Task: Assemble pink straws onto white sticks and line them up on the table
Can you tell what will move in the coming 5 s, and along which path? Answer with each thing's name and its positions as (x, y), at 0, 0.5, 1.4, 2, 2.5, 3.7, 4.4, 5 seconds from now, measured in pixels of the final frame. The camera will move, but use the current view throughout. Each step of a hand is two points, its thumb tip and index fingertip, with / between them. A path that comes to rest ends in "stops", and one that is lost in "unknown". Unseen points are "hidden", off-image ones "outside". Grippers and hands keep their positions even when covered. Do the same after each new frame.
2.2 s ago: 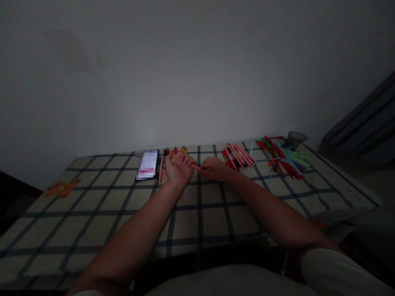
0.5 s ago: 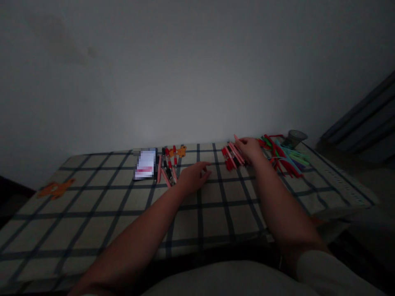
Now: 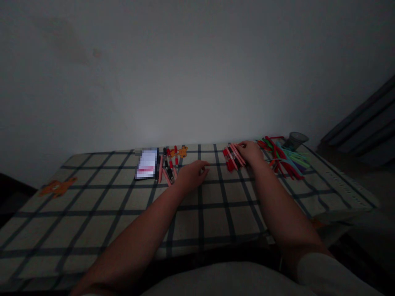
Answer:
red pen-like tube: (177, 155) (176, 155) (195, 158) (207, 155) (205, 158) stops
left hand: (207, 170)/(209, 165) (177, 156)/(174, 157) (196, 160)/(193, 158) (203, 161)/(204, 157) (199, 161)/(199, 159) stops
right hand: (236, 145)/(239, 147) (209, 161)/(208, 163) (206, 163)/(201, 154) (203, 159)/(201, 160) (210, 151)/(214, 163) (208, 153)/(212, 165) (210, 151)/(213, 162) (207, 153)/(212, 161)

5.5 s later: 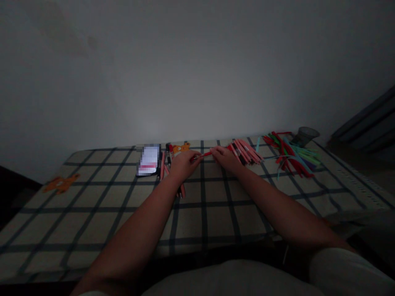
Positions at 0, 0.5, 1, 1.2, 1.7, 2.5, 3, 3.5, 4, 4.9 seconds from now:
red pen-like tube: (206, 155) (206, 154) (207, 153) (209, 153) (206, 155) (199, 153) (197, 154) stops
thin white and red stick: hidden hidden hidden hidden (212, 150) (206, 148) (203, 149) (208, 155) stops
right hand: (211, 150)/(212, 156) (211, 151)/(210, 150) (212, 152)/(211, 149) (214, 150)/(213, 146) (223, 144)/(223, 139) (216, 158)/(212, 147) (219, 155)/(216, 152) (216, 151)/(212, 149) (216, 152)/(216, 152) (216, 153)/(219, 153)

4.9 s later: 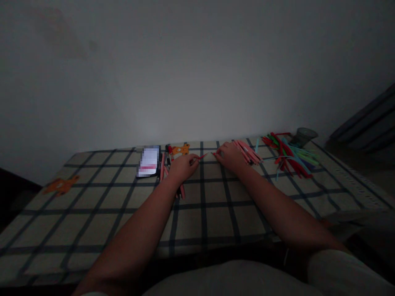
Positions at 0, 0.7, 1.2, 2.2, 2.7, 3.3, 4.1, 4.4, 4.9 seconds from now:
red pen-like tube: (197, 158) (192, 155) (190, 156) (194, 158) (201, 158) (201, 155) (188, 149) (196, 161) (197, 159)
left hand: (198, 161)/(199, 159) (195, 157)/(195, 153) (196, 155)/(195, 150) (202, 159)/(198, 157) (201, 156)/(194, 152) (201, 162)/(204, 158) (190, 154)/(193, 154) (199, 165)/(197, 165) (204, 161)/(201, 164)
right hand: (216, 154)/(218, 154) (214, 154)/(216, 153) (214, 160)/(217, 159) (213, 158)/(216, 158) (206, 162)/(207, 160) (207, 157)/(204, 153) (202, 172)/(202, 170) (205, 170)/(204, 168) (206, 158)/(204, 158)

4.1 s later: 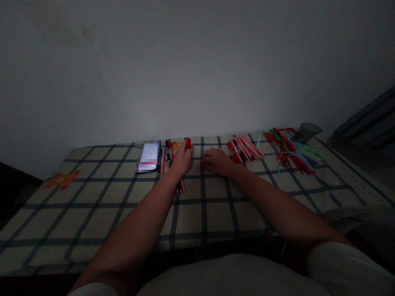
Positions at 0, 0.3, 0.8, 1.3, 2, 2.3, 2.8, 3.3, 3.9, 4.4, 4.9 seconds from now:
red pen-like tube: (188, 144) (196, 157) (197, 154) (197, 154) (195, 152) (197, 153) (195, 143) (199, 152) (202, 153) stops
left hand: (190, 149)/(193, 149) (199, 161)/(197, 160) (204, 156)/(201, 160) (204, 156)/(201, 160) (204, 153)/(200, 160) (206, 154)/(203, 160) (194, 142)/(199, 144) (204, 156)/(201, 152) (205, 157)/(209, 154) (205, 159)/(209, 157) (203, 151)/(201, 149)
right hand: (203, 167)/(202, 166) (205, 165)/(204, 164) (207, 154)/(204, 153) (207, 153)/(204, 151) (207, 155)/(204, 152) (207, 154)/(204, 155) (210, 149)/(208, 150) (214, 145)/(212, 148) (215, 144)/(215, 150) (213, 149)/(208, 148) (211, 151)/(209, 135)

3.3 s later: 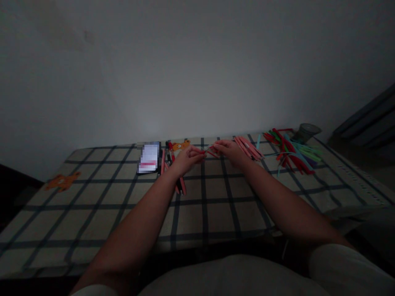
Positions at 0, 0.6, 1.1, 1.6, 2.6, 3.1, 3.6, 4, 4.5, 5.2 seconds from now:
red pen-like tube: (199, 153) (202, 154) (204, 155) (203, 155) (199, 153) (204, 158) (204, 157) (207, 155) (210, 148) (212, 149)
left hand: (204, 156)/(201, 153) (205, 158)/(209, 155) (205, 160)/(209, 158) (203, 152)/(201, 150) (199, 145)/(198, 145) (209, 158)/(211, 155) (209, 159)/(211, 155) (208, 155)/(210, 152) (206, 155)/(207, 158) (208, 161)/(208, 158)
right hand: (214, 146)/(213, 149) (215, 145)/(215, 150) (213, 149)/(209, 149) (211, 151)/(209, 136) (213, 150)/(209, 142) (210, 156)/(204, 141) (209, 156)/(203, 145) (212, 148)/(210, 147) (219, 140)/(217, 137) (220, 139)/(217, 137)

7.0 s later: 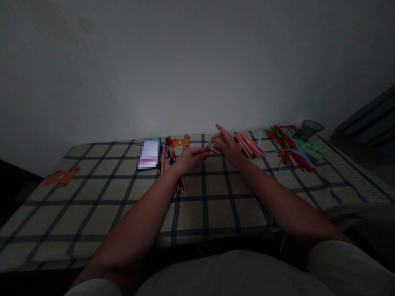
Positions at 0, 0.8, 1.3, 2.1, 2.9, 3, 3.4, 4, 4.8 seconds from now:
red pen-like tube: (207, 150) (208, 152) (208, 152) (209, 151) (209, 152) (209, 151) (209, 151) (211, 158) (208, 152)
left hand: (209, 155)/(210, 155) (209, 154)/(210, 157) (209, 154)/(213, 154) (209, 154)/(212, 159) (210, 155)/(212, 161) (209, 154)/(211, 161) (210, 155)/(212, 162) (202, 145)/(205, 146) (201, 150)/(203, 149)
right hand: (217, 142)/(210, 131) (215, 144)/(209, 132) (214, 144)/(210, 138) (219, 139)/(212, 129) (214, 145)/(208, 137) (216, 143)/(210, 134) (213, 144)/(208, 140) (213, 144)/(216, 150) (206, 161)/(209, 160)

